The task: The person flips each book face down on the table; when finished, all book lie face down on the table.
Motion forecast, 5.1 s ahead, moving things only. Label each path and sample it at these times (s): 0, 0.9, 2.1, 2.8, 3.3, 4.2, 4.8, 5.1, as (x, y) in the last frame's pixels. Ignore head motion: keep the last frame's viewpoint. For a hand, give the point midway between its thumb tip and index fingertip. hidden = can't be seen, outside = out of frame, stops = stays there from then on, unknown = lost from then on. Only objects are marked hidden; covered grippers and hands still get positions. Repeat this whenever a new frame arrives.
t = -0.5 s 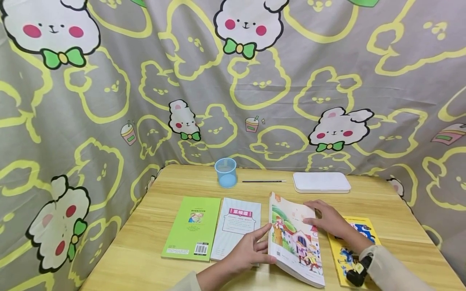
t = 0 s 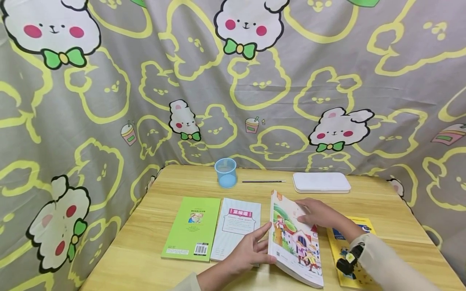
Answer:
cream book with colorful illustrated cover: (294, 238) (288, 233) (273, 230) (280, 226) (282, 228) (288, 233) (292, 237) (293, 239)
left hand: (276, 242) (278, 236) (279, 234) (286, 236) (292, 243) (299, 259) (295, 274) (293, 273)
right hand: (296, 212) (280, 191) (275, 185) (283, 188) (288, 190) (299, 201) (308, 207) (311, 210)

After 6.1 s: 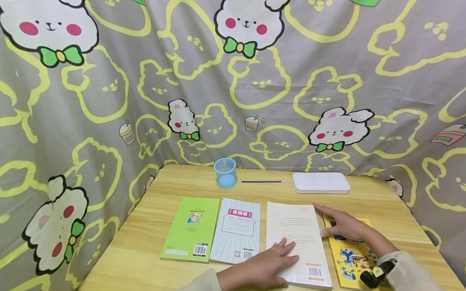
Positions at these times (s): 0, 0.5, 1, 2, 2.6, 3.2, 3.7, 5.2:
right hand: (318, 219) (314, 222) (312, 222) (321, 220) (339, 222) (357, 224) (360, 225) (360, 225)

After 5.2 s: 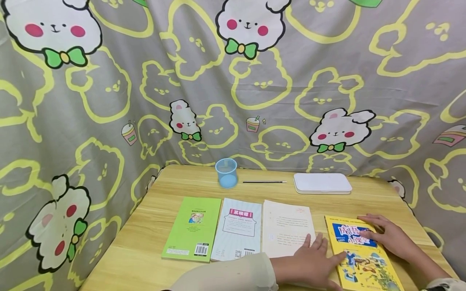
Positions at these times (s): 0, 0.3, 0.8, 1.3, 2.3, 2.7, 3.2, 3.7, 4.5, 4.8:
yellow book: (361, 254) (361, 254) (361, 254) (361, 254) (362, 251) (363, 250) (362, 248) (359, 246) (352, 240) (348, 238)
left hand: (351, 273) (354, 274) (356, 275) (356, 275) (357, 258) (355, 252) (356, 248) (358, 247) (363, 249) (366, 250)
right hand: (362, 226) (362, 226) (362, 226) (362, 227) (362, 226) (363, 224) (362, 223) (355, 219) (351, 205) (351, 201)

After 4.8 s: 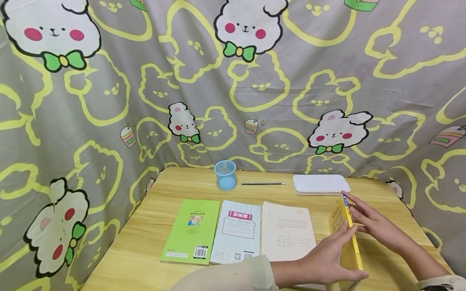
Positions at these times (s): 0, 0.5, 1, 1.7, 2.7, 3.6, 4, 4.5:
yellow book: (347, 239) (344, 240) (348, 241) (358, 244) (356, 248) (350, 250) stops
left hand: (365, 250) (363, 250) (356, 260) (364, 267) (362, 275) (354, 283) stops
right hand: (350, 202) (350, 201) (354, 200) (366, 209) (371, 216) (363, 225) (361, 228) (362, 229)

